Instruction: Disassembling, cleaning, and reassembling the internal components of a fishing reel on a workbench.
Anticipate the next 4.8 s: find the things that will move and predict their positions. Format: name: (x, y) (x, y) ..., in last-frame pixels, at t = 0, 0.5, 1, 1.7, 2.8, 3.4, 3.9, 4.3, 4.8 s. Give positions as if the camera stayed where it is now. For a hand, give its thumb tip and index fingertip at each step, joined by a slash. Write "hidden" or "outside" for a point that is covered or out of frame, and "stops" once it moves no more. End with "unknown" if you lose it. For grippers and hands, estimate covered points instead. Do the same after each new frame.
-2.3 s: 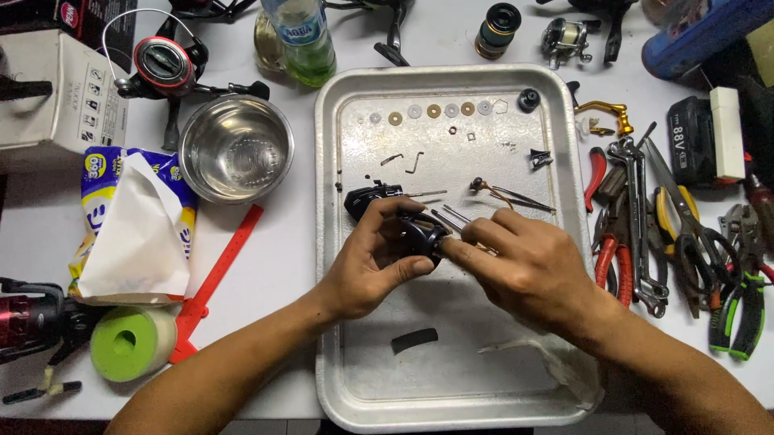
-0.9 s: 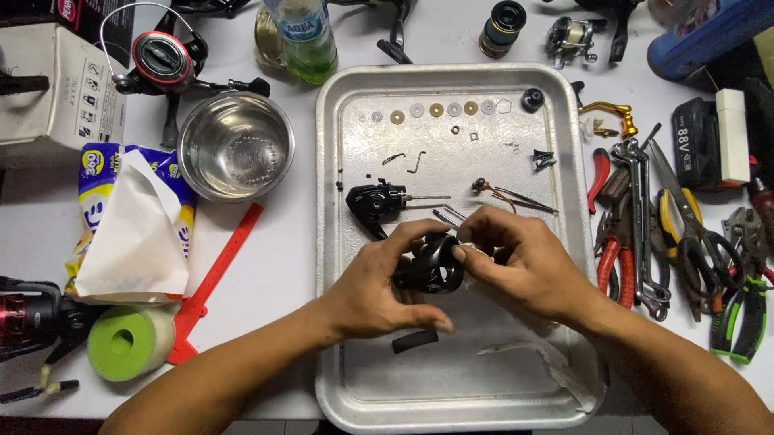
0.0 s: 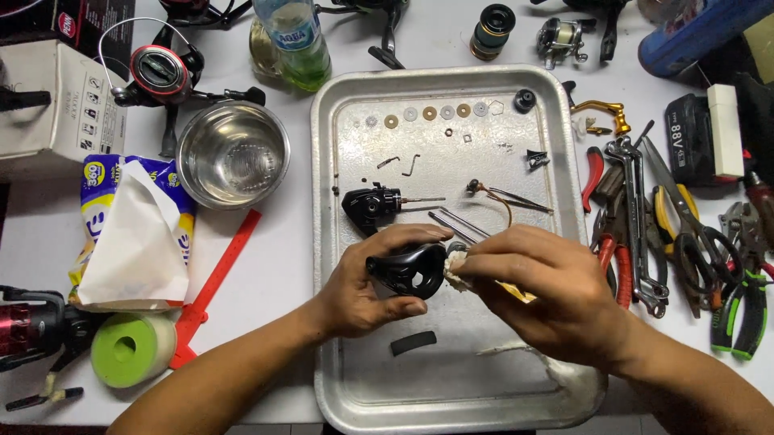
black fishing reel rotor: (410, 269) (420, 269) (420, 269) (417, 261) (407, 254) (411, 256) stops
small crumpled dirty tissue wad: (456, 268) hidden hidden hidden hidden (438, 267) hidden hidden hidden
left hand: (423, 308)/(437, 237) (441, 313)/(443, 240) (448, 300)/(445, 236) (445, 291)/(437, 233) (422, 266)/(436, 249) (436, 283)/(442, 227) (441, 287)/(449, 235) (438, 272)/(449, 229) (438, 280)/(449, 231)
right hand: (474, 282)/(455, 267) (444, 276)/(446, 265) (440, 268)/(437, 267) (448, 250)/(443, 262) (435, 263)/(426, 266) (438, 263)/(430, 264) (436, 259)/(432, 265) (441, 256)/(434, 263) (439, 268)/(438, 263)

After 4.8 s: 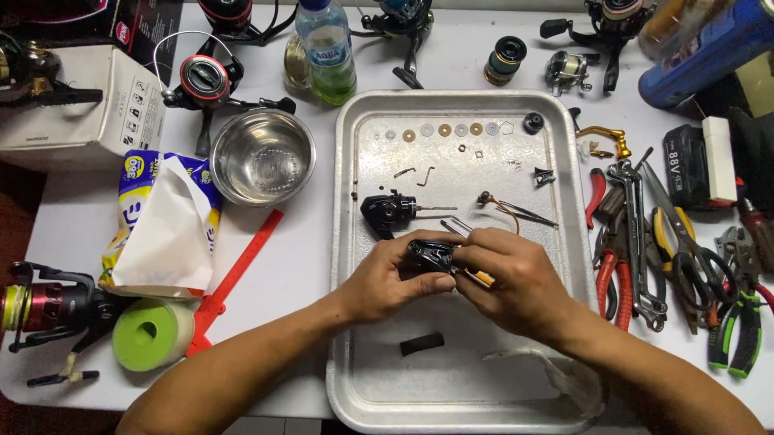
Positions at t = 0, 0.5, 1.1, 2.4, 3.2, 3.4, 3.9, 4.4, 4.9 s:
small crumpled dirty tissue wad: hidden (451, 255) (442, 263) (484, 254) hidden hidden hidden (442, 268) (451, 274)
left hand: (452, 279)/(462, 235) (441, 264)/(455, 230) (434, 250)/(447, 257) (411, 263)/(453, 247) (434, 273)/(455, 241) (436, 263)/(457, 240) (440, 270)/(452, 229) (431, 259)/(442, 226) (443, 285)/(436, 237)
right hand: (451, 270)/(451, 265) (467, 255)/(457, 262) (459, 261)/(451, 263) (488, 262)/(477, 252) (442, 289)/(437, 290) (449, 279)/(427, 284) (452, 283)/(446, 281) (460, 268)/(437, 271) (446, 281)/(433, 273)

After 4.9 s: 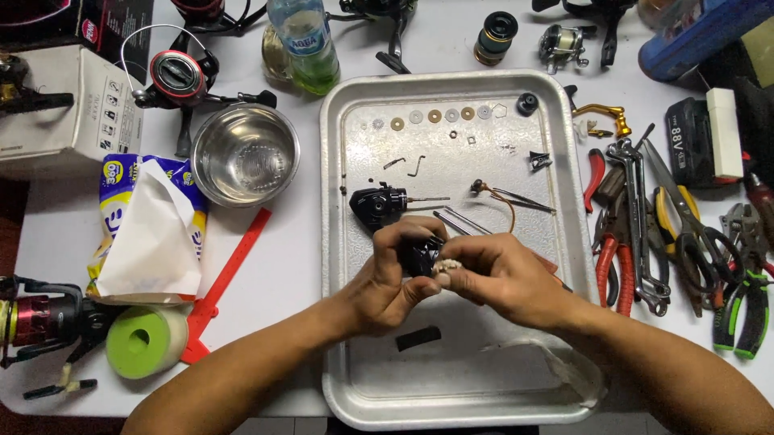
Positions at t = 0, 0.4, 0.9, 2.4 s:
small crumpled dirty tissue wad: (445, 269) (440, 258) (448, 279) (468, 270)
left hand: (435, 283)/(427, 233) (436, 271)/(427, 227) (439, 270)/(437, 215) (442, 288)/(434, 232)
right hand: (440, 277)/(426, 269) (445, 267)/(440, 277) (448, 288)/(444, 287) (464, 284)/(455, 270)

